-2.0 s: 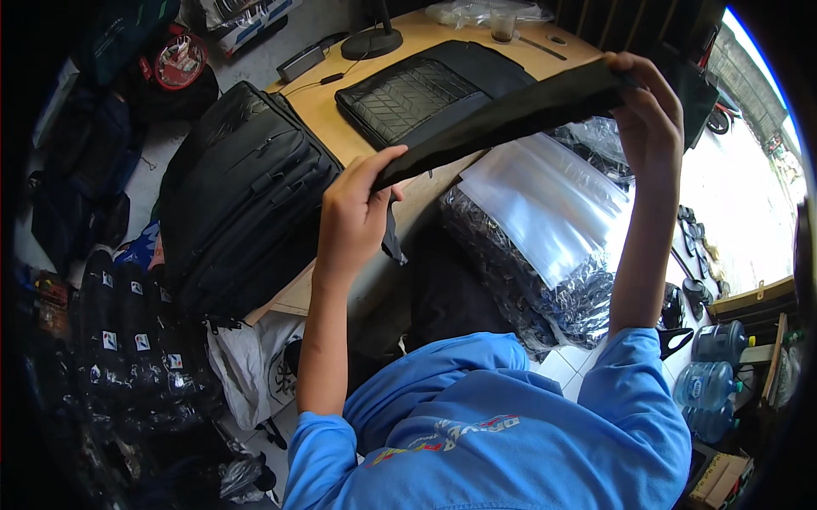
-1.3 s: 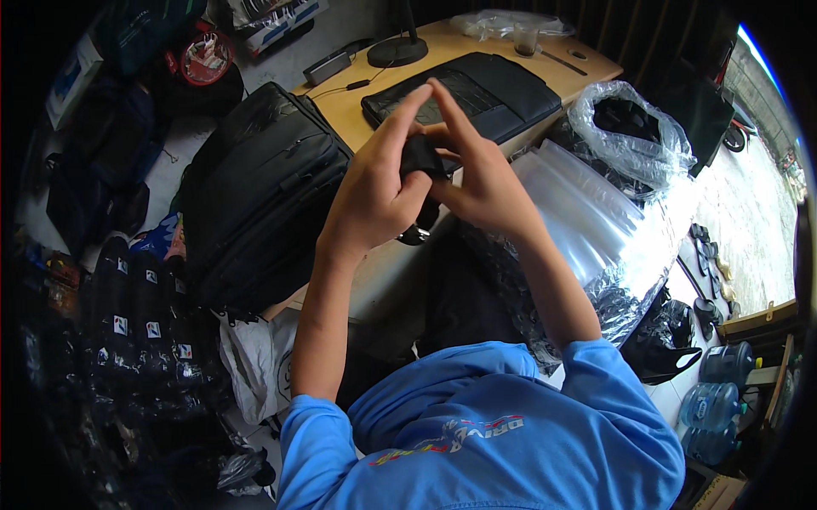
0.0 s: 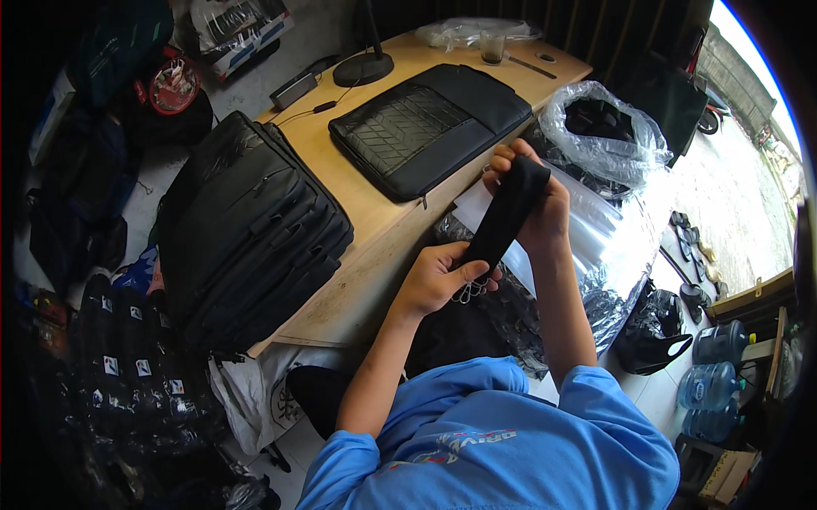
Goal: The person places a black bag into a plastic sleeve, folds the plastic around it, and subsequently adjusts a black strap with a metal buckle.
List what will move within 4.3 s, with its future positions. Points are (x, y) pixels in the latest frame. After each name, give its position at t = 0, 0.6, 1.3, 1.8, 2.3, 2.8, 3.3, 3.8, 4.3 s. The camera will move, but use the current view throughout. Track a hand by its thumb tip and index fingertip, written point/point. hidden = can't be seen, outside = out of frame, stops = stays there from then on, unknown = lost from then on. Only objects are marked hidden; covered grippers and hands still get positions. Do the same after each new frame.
black shoulder strap with metal clips: (506, 219) (505, 230) (507, 187) (474, 166) hidden hidden hidden hidden hidden
black laptop bag with chevron panel: (430, 129) (430, 129) (446, 111) (448, 95) (451, 98) (438, 110) (438, 121) (437, 126) (423, 137)
left hand: (485, 259)/(492, 256) (486, 247)/(477, 211) (445, 155)/(444, 154) (437, 124)/(435, 121) (457, 134)/(456, 130) (460, 144)/(459, 139) (452, 149)/(449, 148) (481, 140)/(471, 141) (523, 119)/(523, 121)
right hand: (537, 156)/(520, 149) (506, 216)/(488, 210) (501, 165)/(492, 169) (472, 150)/(460, 160) (429, 99)/(422, 102) (435, 116)/(428, 118) (468, 181)/(465, 182) (539, 129)/(527, 113) (538, 132)/(534, 132)

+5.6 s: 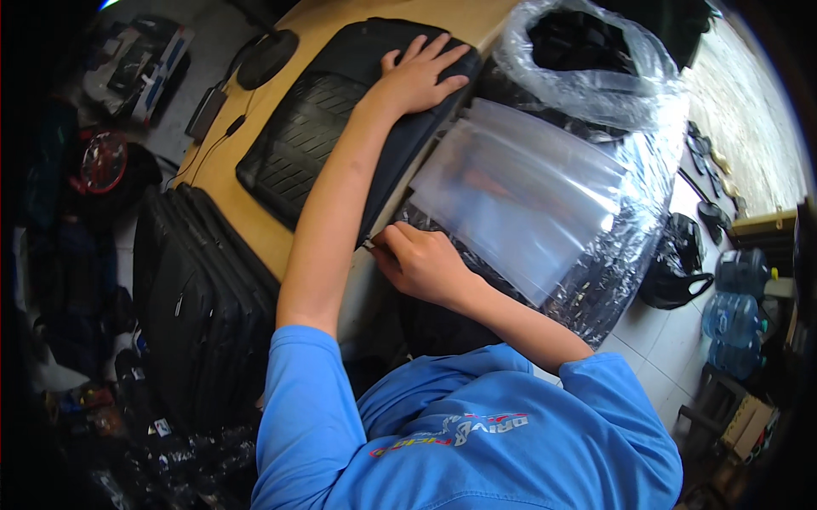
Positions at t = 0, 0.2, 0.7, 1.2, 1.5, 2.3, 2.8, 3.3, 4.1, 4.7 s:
black laptop bag with chevron panel: (334, 127) (346, 121) (344, 119) (353, 121) (353, 121) (353, 121) (353, 121) (353, 121) (370, 114) (448, 157)
clear plastic sleeve: hidden hidden hidden (508, 195) (506, 202) (560, 84) (570, 27) (326, 234) (72, 186) (225, 163)
left hand: (460, 78)/(462, 45) (461, 92)/(450, 43) (436, 115)/(433, 71) (460, 235)/(457, 214) (462, 236)/(458, 214) (465, 231)/(465, 207) (472, 151)/(447, 125) (148, 353)/(140, 329) unknown
right hand: (377, 254)/(384, 242) (398, 249)/(403, 233) (554, 92)/(556, 90) (511, 218)/(518, 195) (549, 158)/(551, 149) outside unknown

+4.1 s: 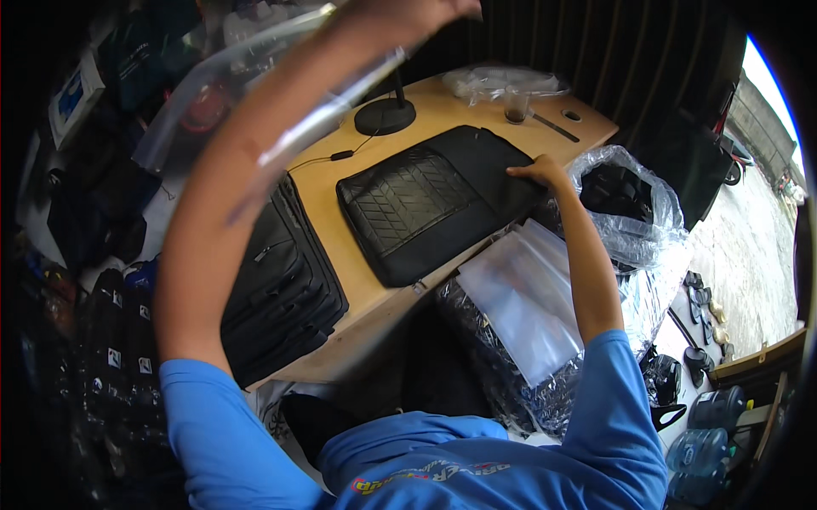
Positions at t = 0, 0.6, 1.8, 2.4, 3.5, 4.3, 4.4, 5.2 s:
black laptop bag with chevron panel: (440, 201) (492, 256) (603, 302) (597, 320) (573, 293) (582, 310) (584, 312) (548, 307)
clear plastic sleeve: (262, 96) (355, 178) (379, 217) (387, 218) (392, 209) (382, 214) stops
left hand: outside (512, 172)/(507, 161) (492, 198)/(483, 181) (490, 195)/(498, 176) (496, 189)/(501, 183) (473, 207)/(488, 189) (473, 209)/(491, 188) (467, 209)/(485, 190)
right hand: (512, 170)/(533, 170) (589, 243)/(571, 248) (684, 339)/(672, 338) (678, 352)/(663, 348) (642, 303)/(626, 300) (641, 298)/(624, 294) (643, 300)/(626, 297) (629, 306)/(611, 302)

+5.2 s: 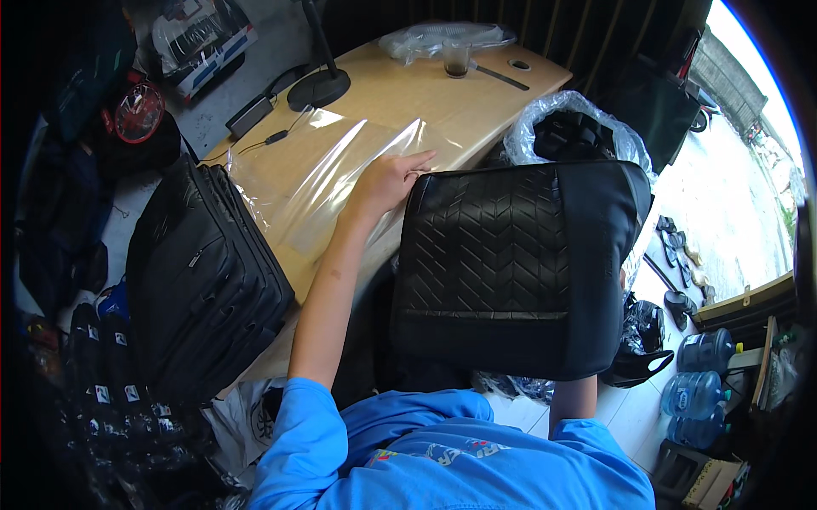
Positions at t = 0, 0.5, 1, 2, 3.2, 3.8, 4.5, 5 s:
black laptop bag with chevron panel: (517, 268) (507, 274) (520, 265) (516, 252) (497, 251) (494, 254) (489, 254) (482, 257)
left hand: (416, 171)/(434, 149) (411, 172)/(417, 152) (416, 176)/(418, 149) (416, 168)/(421, 148) (390, 205)/(384, 202) (377, 233)/(376, 224) (361, 249)/(360, 240) (357, 249)/(356, 240)
right hand: (605, 262)/(585, 259) (587, 275)/(567, 272) (590, 270)/(572, 266) (602, 272)/(596, 261) (591, 279)/(574, 280) (589, 282)/(570, 282) (577, 291)/(557, 289) (567, 301)/(549, 296)

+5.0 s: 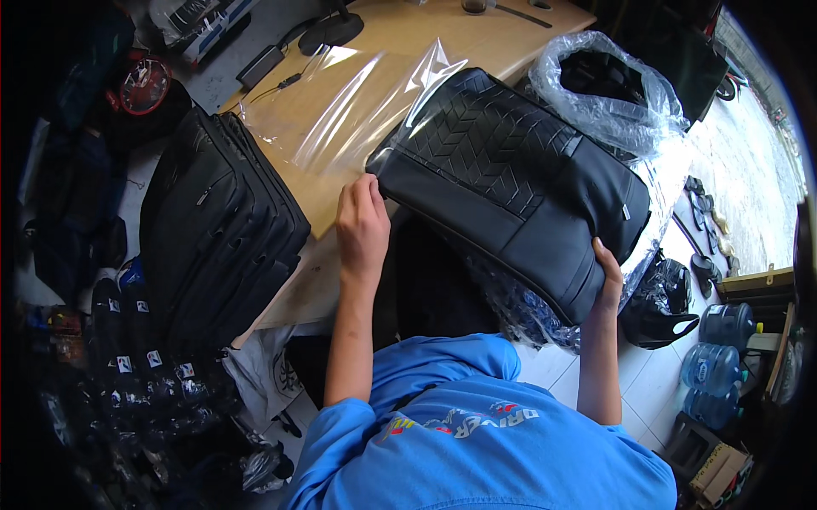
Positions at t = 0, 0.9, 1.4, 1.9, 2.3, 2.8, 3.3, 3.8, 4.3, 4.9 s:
black laptop bag with chevron panel: (508, 187) (526, 191) (523, 182) (531, 183) (526, 182) (514, 181) (479, 173) (469, 174) (474, 177) (487, 164)
clear plastic sleeve: (351, 121) (361, 104) (346, 116) (362, 124) (369, 125) (368, 120) (363, 102) (367, 109) (372, 116) (373, 123)
left hand: (374, 179)/(373, 170) (426, 109)/(427, 97) (501, 53)/(482, 62) (544, 72)/(517, 87) (542, 77)/(518, 90) (555, 69)/(540, 76) (359, 159)/(368, 156) (386, 158)/(396, 154) (391, 164)/(401, 161) (499, 56)/(483, 66)
right hand: (599, 238)/(579, 232) (589, 244)/(583, 232) (602, 242)/(601, 218) (624, 221)/(616, 205) (609, 209)/(603, 198) (603, 215)/(586, 211) (581, 219)/(562, 212) (555, 213)/(542, 203) (551, 214)/(552, 199) (565, 212)/(565, 183)

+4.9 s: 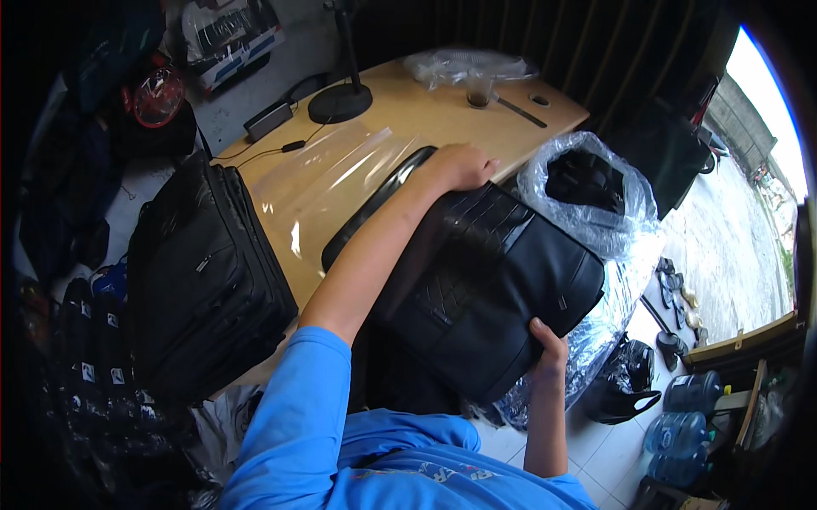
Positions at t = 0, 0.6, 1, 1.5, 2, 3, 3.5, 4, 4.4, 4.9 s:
black laptop bag with chevron panel: (470, 268) (434, 232) (418, 234) (415, 226) (405, 219) (406, 216) (404, 206) (396, 211) (397, 209) (402, 214)
clear plastic sleeve: (370, 210) (383, 201) (384, 207) (389, 206) (384, 211) (401, 244) (404, 247) (387, 235) (381, 239) (410, 227)
left hand: (497, 162)/(480, 167) (529, 158)/(514, 168) (539, 193)/(518, 156) (486, 228)/(467, 204) (433, 251)/(432, 251) (510, 310)/(509, 300) (509, 350)/(509, 336) (404, 352)/(409, 331) (420, 368)/(422, 352) (417, 129)/(400, 111)
right hand: (534, 319)/(538, 289) (512, 262)/(511, 246) (479, 263)/(478, 245) (464, 257)/(457, 239) (450, 259)/(441, 239) (468, 245)/(458, 239) (430, 232)/(430, 225) (448, 223)/(421, 221) (445, 234)/(426, 238) (469, 233)/(455, 230)

